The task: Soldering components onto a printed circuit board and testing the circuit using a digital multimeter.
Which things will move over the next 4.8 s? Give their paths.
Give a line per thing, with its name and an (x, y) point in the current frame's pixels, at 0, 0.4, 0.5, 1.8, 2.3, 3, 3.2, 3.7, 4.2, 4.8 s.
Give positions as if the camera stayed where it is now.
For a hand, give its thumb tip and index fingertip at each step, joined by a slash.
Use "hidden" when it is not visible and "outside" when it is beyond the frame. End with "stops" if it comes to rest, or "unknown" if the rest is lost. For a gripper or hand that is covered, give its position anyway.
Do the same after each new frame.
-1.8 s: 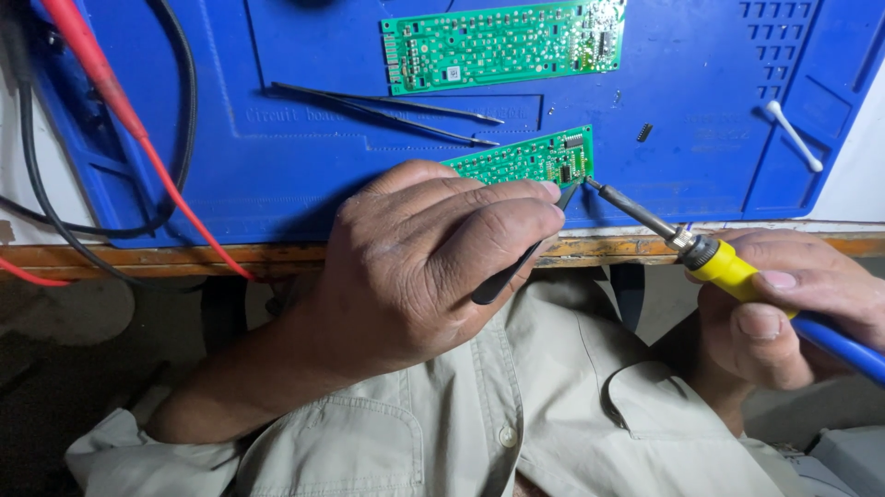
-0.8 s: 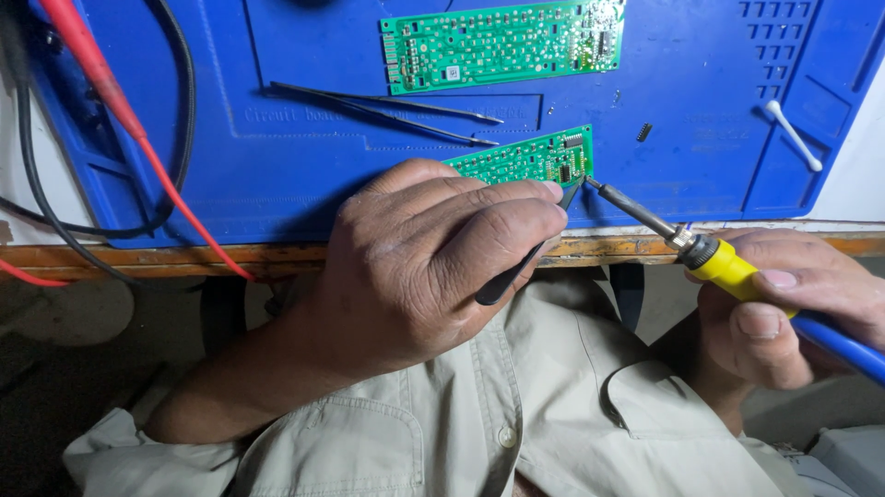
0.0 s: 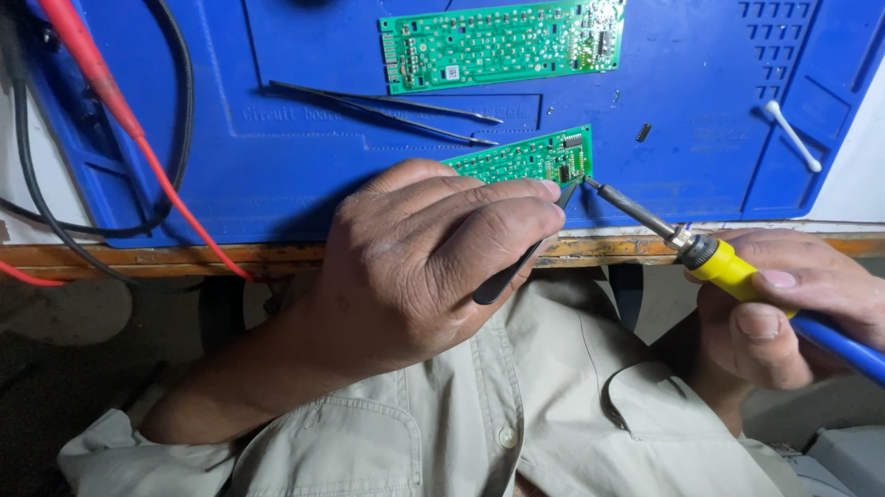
wide black ESD tweezers: (526, 253) (526, 251) (525, 251) (525, 253) (528, 255) (525, 256) (525, 256) (524, 258) (310, 150) (215, 43)
light blue solder wire spool: hidden hidden hidden hidden hidden hidden hidden hidden outside (535, 132)
left hand: (547, 229)/(551, 216) (548, 229)/(551, 216) (548, 230)/(550, 215) (548, 229)/(550, 219) (554, 230)/(554, 219) (549, 231)/(549, 220) (550, 232)/(550, 221) (549, 238)/(547, 223) (271, 80)/(252, 71) outside
right hand: (766, 309)/(773, 285) (764, 308)/(772, 282) (765, 308)/(771, 282) (766, 311)/(775, 286) (767, 313)/(770, 290) (762, 311)/(765, 291) (761, 310)/(764, 291) (760, 310)/(764, 287) (743, 326)/(749, 290) (775, 308)/(781, 264)

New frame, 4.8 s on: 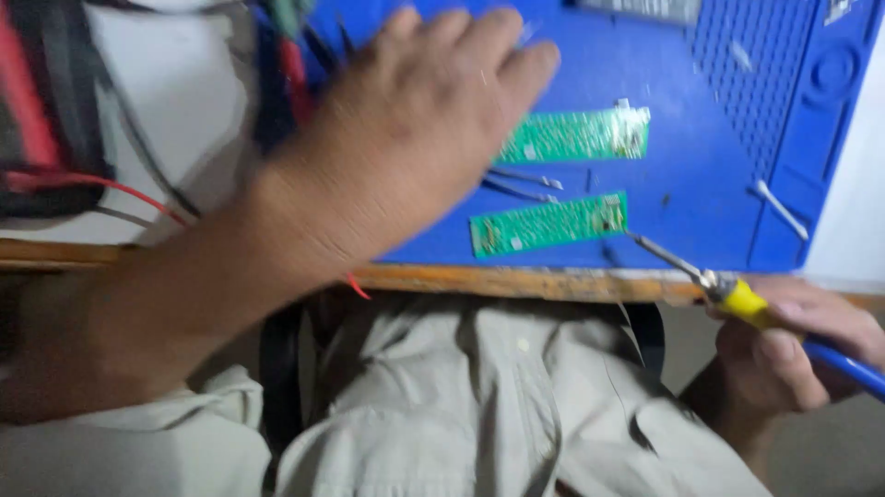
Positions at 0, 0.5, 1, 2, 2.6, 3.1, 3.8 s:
yellow and blue soldering iron: (747, 304) (766, 319) (751, 317) stops
light blue solder wire spool: (599, 190) (652, 256) (643, 239) (646, 240) (646, 238) (645, 240) (648, 231)
left hand: (493, 84)/(520, 73) (612, 252)/(639, 218) (628, 263)/(651, 228) (635, 263)/(652, 233) (632, 260)/(654, 227) (629, 258)/(651, 231) (626, 246)/(656, 219)
right hand: (782, 343)/(784, 307) (771, 340)/(810, 337) (757, 335)/(785, 346) (756, 333)/(784, 328) (756, 331)/(783, 327) (757, 334)/(782, 344) (761, 336)/(791, 349)

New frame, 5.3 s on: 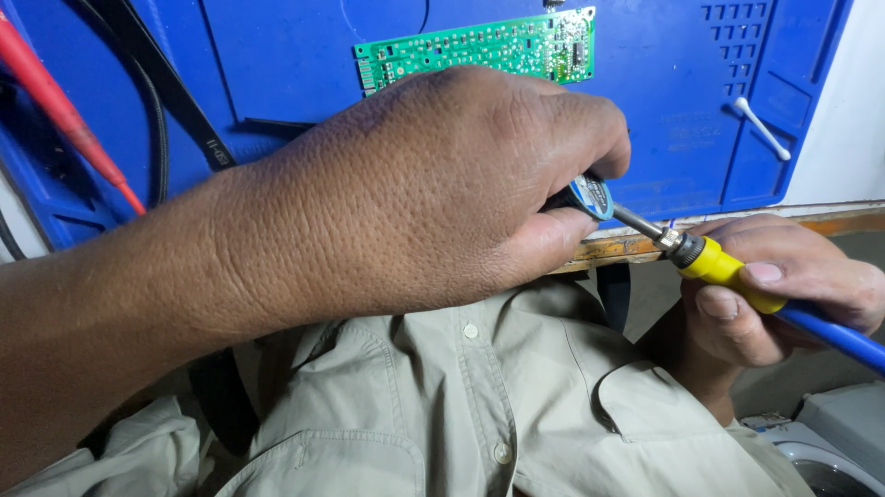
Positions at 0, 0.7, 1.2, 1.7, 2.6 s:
yellow and blue soldering iron: (714, 264) (723, 262) (757, 245) (754, 255) (851, 45)
left hand: (579, 227)/(596, 178) (581, 221)/(600, 168) outside/(656, 476) unknown
right hand: (722, 284)/(759, 282) (730, 290)/(766, 296) (772, 270)/(818, 251) (768, 277)/(797, 256) (876, 113)/(873, 23)

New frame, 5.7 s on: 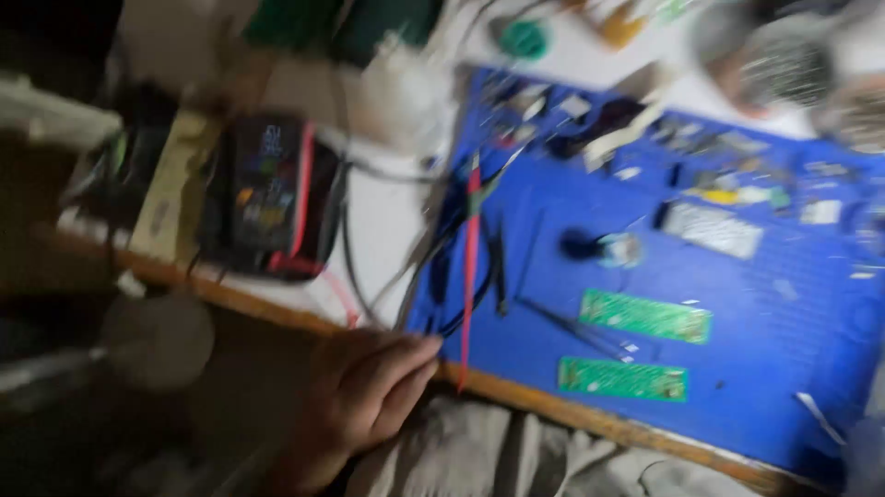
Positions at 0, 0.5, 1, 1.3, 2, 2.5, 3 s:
red multimeter probe: (473, 228) (473, 228) (446, 248) outside (657, 455) (645, 447) (645, 446)
black multimeter probe: (477, 196) (477, 196) (629, 357) (759, 495) outside outside outside
left hand: (431, 367)/(431, 343) (454, 277)/(422, 251) (442, 252)/(430, 246) outside (643, 472)/(679, 435) (680, 430)/(664, 407) (683, 428)/(667, 408)

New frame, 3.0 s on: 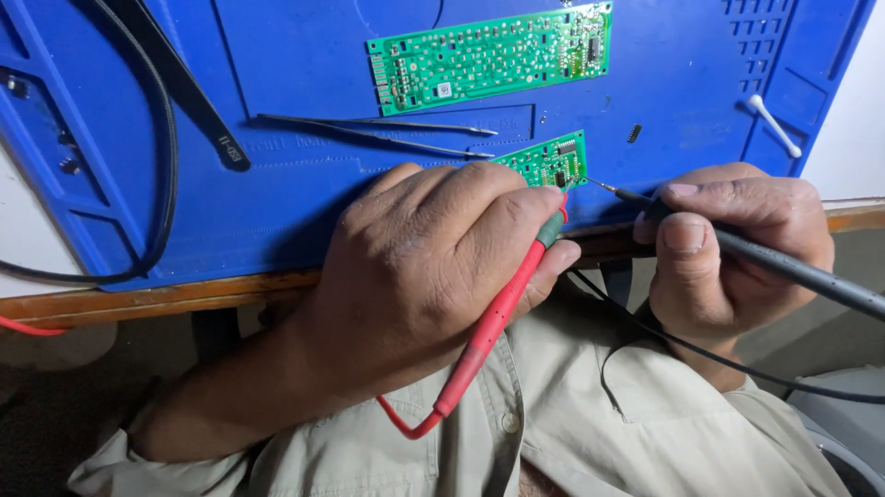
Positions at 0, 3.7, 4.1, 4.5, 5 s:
red multimeter probe: (512, 294) hidden (563, 293) (511, 283) (520, 144)
black multimeter probe: (754, 251) hidden hidden (798, 208) (776, 157)
left hand: (572, 233)/(543, 213) (598, 237)/(554, 219) (569, 258)/(557, 222) (589, 246)/(553, 225) (597, 114)/(528, 107)

